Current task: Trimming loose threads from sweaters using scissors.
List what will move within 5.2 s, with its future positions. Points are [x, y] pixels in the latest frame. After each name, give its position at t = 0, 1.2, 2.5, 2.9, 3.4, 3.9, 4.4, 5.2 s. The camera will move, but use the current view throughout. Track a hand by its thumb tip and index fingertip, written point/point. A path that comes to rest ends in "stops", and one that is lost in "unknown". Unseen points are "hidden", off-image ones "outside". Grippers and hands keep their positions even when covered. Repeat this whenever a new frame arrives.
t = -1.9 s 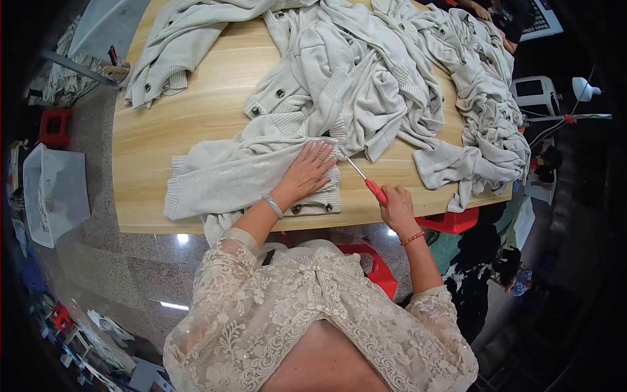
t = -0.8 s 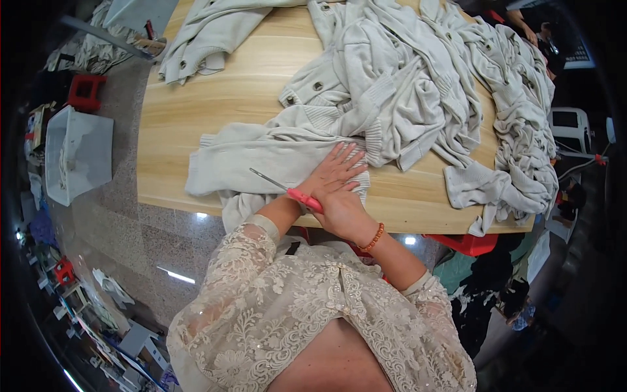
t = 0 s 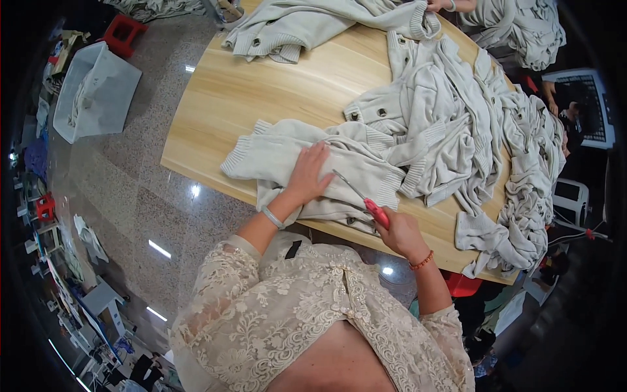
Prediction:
red air blow gun with metal nozzle: [372, 208] [291, 188] [376, 217] [378, 210] [376, 191] [424, 195] [420, 212] [388, 161]
light grey buttoned knit sweater: [313, 176] [315, 180] [307, 166] [303, 167] [208, 85] [284, 10] [271, 21] [271, 21]
light grey buttoned knit sweater: [421, 122] [421, 122] [421, 122] [421, 122] [421, 122] [421, 122] [416, 122] [384, 193]
left hand: [331, 174]/[328, 149] [260, 152]/[262, 136] [259, 168]/[244, 144] [257, 173]/[262, 152] [174, 7]/outside outside [406, 150]/[405, 137] [272, 195]/[269, 182]
right hand: [375, 223]/[381, 215] [298, 205]/[307, 200] [378, 231]/[382, 225] [381, 225]/[384, 219] [375, 203]/[379, 198] [417, 199]/[419, 205] [413, 220]/[414, 221] [380, 186]/[393, 178]

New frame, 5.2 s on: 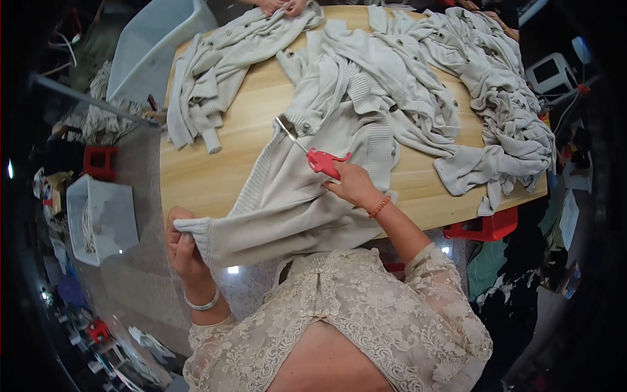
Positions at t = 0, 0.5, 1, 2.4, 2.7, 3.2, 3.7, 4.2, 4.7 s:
red air blow gun with metal nozzle: [319, 161] [304, 188] [305, 181] [411, 216] [383, 203] [350, 203] [378, 201] [315, 187] [306, 194]
light grey buttoned knit sweater: [304, 191] [300, 190] [300, 181] [322, 178] [324, 175] [318, 178] [315, 174] stops
left hand: [187, 232]/[187, 226] [186, 229]/[186, 222] [178, 205]/[182, 199] [379, 202]/[385, 184] [376, 203]/[384, 184] [378, 202]/[387, 183] [331, 191]/[332, 169] [274, 160]/[271, 146] [265, 162]/[267, 153]
right hand: [324, 185]/[334, 172] [310, 210]/[316, 193] [309, 200]/[315, 189] [410, 225]/[416, 222] [387, 214]/[394, 210] [357, 213]/[363, 210] [380, 210]/[381, 203] [318, 198]/[327, 196] [309, 204]/[318, 201]

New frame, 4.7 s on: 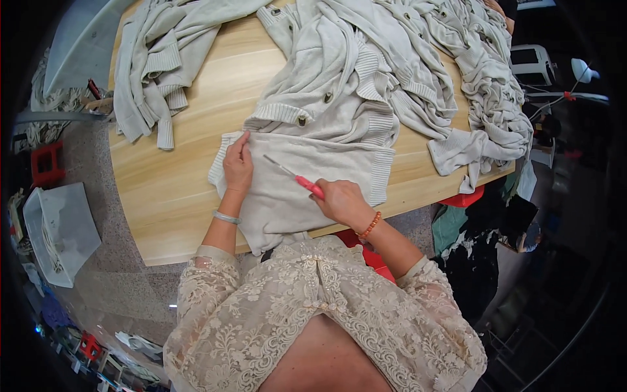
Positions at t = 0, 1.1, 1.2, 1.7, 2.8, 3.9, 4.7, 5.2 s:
red air blow gun with metal nozzle: [307, 184] [367, 182] [359, 188] [293, 183] [339, 67] [354, 202] [323, 204] [320, 206]
light grey buttoned knit sweater: [309, 152] [306, 151] [309, 153] [307, 152] [310, 138] stops
left hand: [246, 144]/[247, 132] [282, 164]/[285, 144] [286, 162]/[288, 143] [239, 141]/[232, 126] [257, 216]/[261, 207] [238, 191]/[236, 179] [262, 192]/[260, 177] [267, 193]/[266, 185]
right hand: [312, 196]/[320, 191] [368, 195]/[375, 194] [358, 200]/[366, 198] [305, 195]/[312, 191] [326, 89]/[346, 83] [360, 207]/[359, 193] [326, 215]/[330, 205] [323, 221]/[330, 211]

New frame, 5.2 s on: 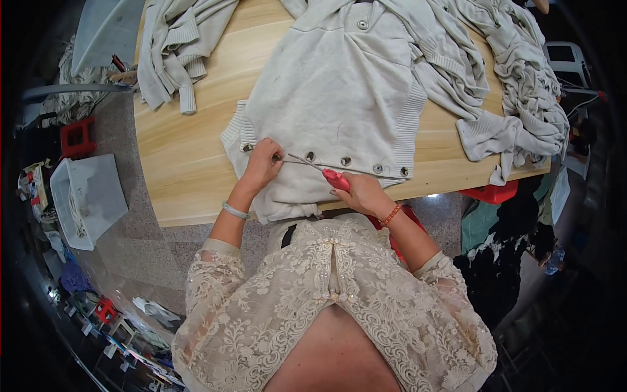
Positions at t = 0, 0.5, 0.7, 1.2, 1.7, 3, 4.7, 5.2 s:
red air blow gun with metal nozzle: [333, 177] [365, 191] [354, 190] [395, 202] [397, 205] [421, 218] [380, 178] [379, 101]
light grey buttoned knit sweater: [328, 113] [337, 115] [344, 116] [340, 116] [360, 121] [364, 119] [326, 110] [250, 179]
left hand: [281, 162]/[280, 153] [310, 163]/[310, 155] [307, 165]/[307, 158] [349, 167]/[350, 156] [360, 174]/[366, 159] [395, 177]/[400, 171] [261, 132]/[230, 129] [163, 251]/[142, 227]
right hand: [334, 193]/[343, 185] [364, 204]/[372, 196] [357, 204]/[364, 196] [393, 213]/[400, 206] [395, 215]/[401, 208] [419, 228]/[423, 221] [381, 188]/[383, 180] [379, 114]/[377, 88]

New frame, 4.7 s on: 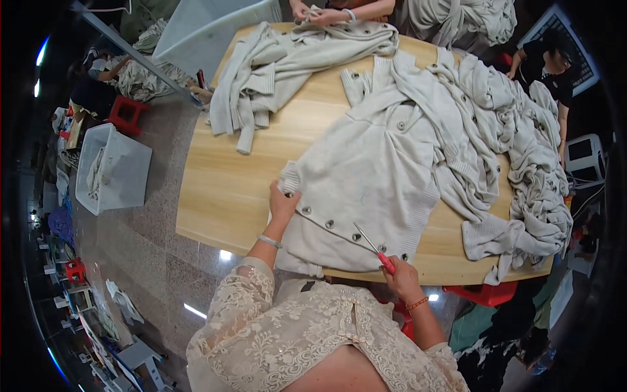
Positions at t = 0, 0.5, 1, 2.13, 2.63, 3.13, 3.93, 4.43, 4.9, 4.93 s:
red air blow gun with metal nozzle: [385, 261] [400, 193] [321, 232] [380, 229] [420, 234] [465, 240] [390, 192] [526, 258] [450, 215] [447, 211]
light grey buttoned knit sweater: [358, 191] [287, 195] [161, 130] [286, 83] stops
light grey buttoned knit sweater: hidden [430, 154] [430, 154] [395, 140] [366, 185] [400, 146] [380, 175] [443, 169] [492, 154] [495, 156]
left hand: [299, 192]/[274, 180] [195, 241]/[187, 215] [84, 73]/[92, 59] [296, 160]/[310, 130] [168, 214]/[134, 186] [207, 140]/[221, 131] [271, 156]/[296, 147] [421, 48]/[436, 55] [592, 126]/[602, 150] [587, 119]/[594, 138]
right hand: [384, 269]/[387, 263] [397, 204]/[401, 183] [329, 243]/[323, 230] [386, 238]/[391, 239] [368, 213]/[376, 200] [464, 246]/[471, 245] [381, 208]/[391, 204] [506, 254]/[506, 248] [416, 227]/[429, 211] [413, 223]/[431, 207]

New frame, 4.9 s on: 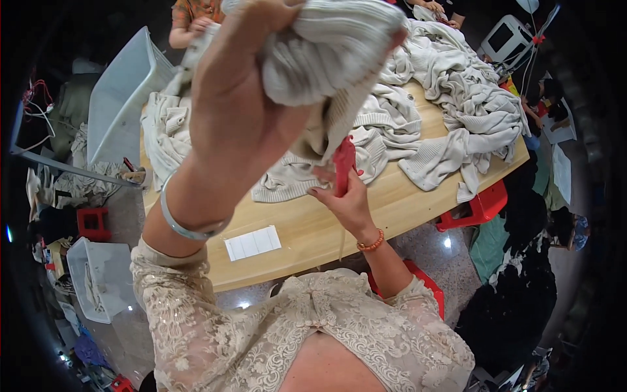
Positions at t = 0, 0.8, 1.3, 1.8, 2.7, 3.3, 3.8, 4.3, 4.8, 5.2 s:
red air blow gun with metal nozzle: [344, 161] [515, 162] [260, 246] [346, 258] [379, 220] [366, 157] [374, 201] [309, 229] [348, 213] [336, 222]
light grey buttoned knit sweater: [328, 88] [352, 89] [291, 182] [285, 193] [279, 204] [275, 202] [278, 200] [277, 201] [276, 202] [267, 200]
left hand: outside outside [201, 214]/[188, 195] [270, 271]/[272, 254] [259, 305]/[261, 285] [234, 251]/[225, 242] [339, 205]/[337, 185] unknown
right hand: [315, 188]/[330, 167] [479, 169]/[479, 157] [278, 260]/[271, 253] [347, 270]/[354, 257] [382, 234]/[374, 222] [371, 170]/[377, 172] [380, 207]/[377, 196] [323, 232]/[323, 221] [351, 220]/[357, 212] [339, 227]/[338, 218]

